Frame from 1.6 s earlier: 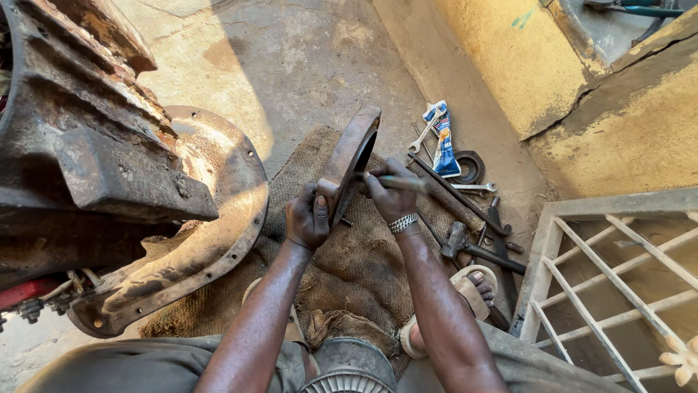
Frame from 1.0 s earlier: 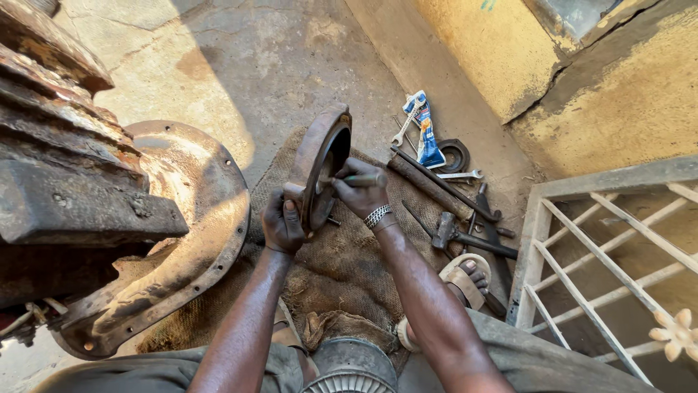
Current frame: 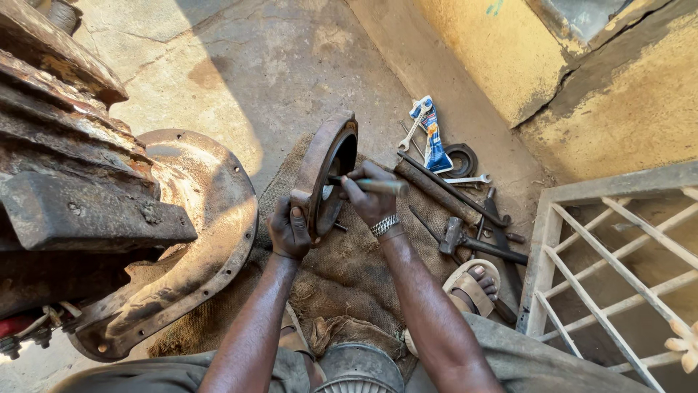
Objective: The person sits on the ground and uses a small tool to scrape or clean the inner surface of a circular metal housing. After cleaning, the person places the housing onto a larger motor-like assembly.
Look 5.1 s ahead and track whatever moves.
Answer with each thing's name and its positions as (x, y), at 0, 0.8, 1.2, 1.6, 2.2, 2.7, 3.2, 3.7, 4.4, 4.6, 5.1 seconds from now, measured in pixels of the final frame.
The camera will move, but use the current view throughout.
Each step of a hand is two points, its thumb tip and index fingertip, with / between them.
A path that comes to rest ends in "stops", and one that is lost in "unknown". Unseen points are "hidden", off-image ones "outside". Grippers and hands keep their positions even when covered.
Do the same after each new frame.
round rusty metal housing cover: (326, 177) (322, 179) (320, 179) (327, 177) (336, 173) (337, 169) (336, 166) (355, 136) (393, 137) (396, 137) (389, 143)
metal chisel scraper: (371, 184) (365, 186) (368, 187) (385, 188) (369, 190) (370, 201) (388, 184) (407, 226) stops
left hand: (297, 204)/(304, 202) (289, 210)/(294, 205) (286, 212)/(292, 205) (298, 213)/(303, 209) (309, 205)/(314, 203) (311, 198)/(314, 198) (310, 191)/(317, 190) (358, 137)/(362, 142) (379, 180)/(382, 161) (386, 177)/(390, 163) (387, 163)/(397, 149)
right hand: (342, 177)/(346, 181) (345, 176)/(348, 178) (347, 177)/(349, 184) (349, 177)/(351, 181) (352, 181)/(357, 187) (351, 183)/(358, 189) (380, 186)/(383, 187) (397, 117)/(398, 103) (424, 117)/(419, 84) (431, 117)/(426, 85) (420, 129)/(417, 99)

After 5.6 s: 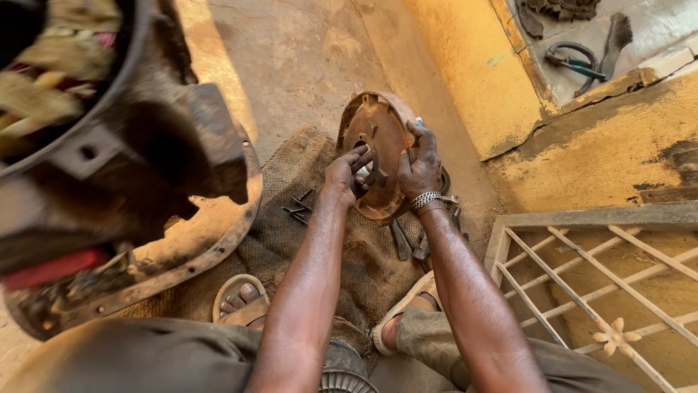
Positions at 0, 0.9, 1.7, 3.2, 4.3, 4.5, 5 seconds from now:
round rusty metal housing cover: (376, 155) (385, 169) (409, 135) outside (27, 24) (4, 25) (18, 21)
left hand: (353, 157)/(364, 148) (343, 169)/(371, 176) (338, 131)/(368, 136) unknown
right hand: (410, 152)/(412, 126) (409, 157)/(413, 132) (444, 116)/(459, 74) outside outside outside outside

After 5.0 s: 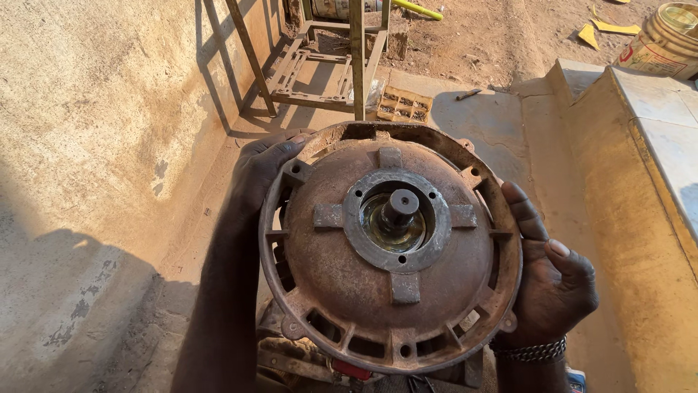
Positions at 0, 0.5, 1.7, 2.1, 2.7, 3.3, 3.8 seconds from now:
round rusty metal housing cover: (390, 242) (385, 227) (378, 200) (362, 197) (373, 199) (385, 200) (390, 214)
long thin metal bolt: (425, 375) (425, 375) (425, 375) (425, 375) (425, 375) (521, 249) (424, 267)
left hand: (296, 137)/(307, 154) (287, 126)/(301, 143) (256, 242)/(254, 174) (229, 196)/(262, 165) unknown
right hand: (561, 247)/(505, 184) (505, 233)/(493, 179) (509, 224)/(500, 189) (449, 279)/(454, 267) outside/(443, 386) (542, 248)/(542, 243) (536, 148)/(509, 130)

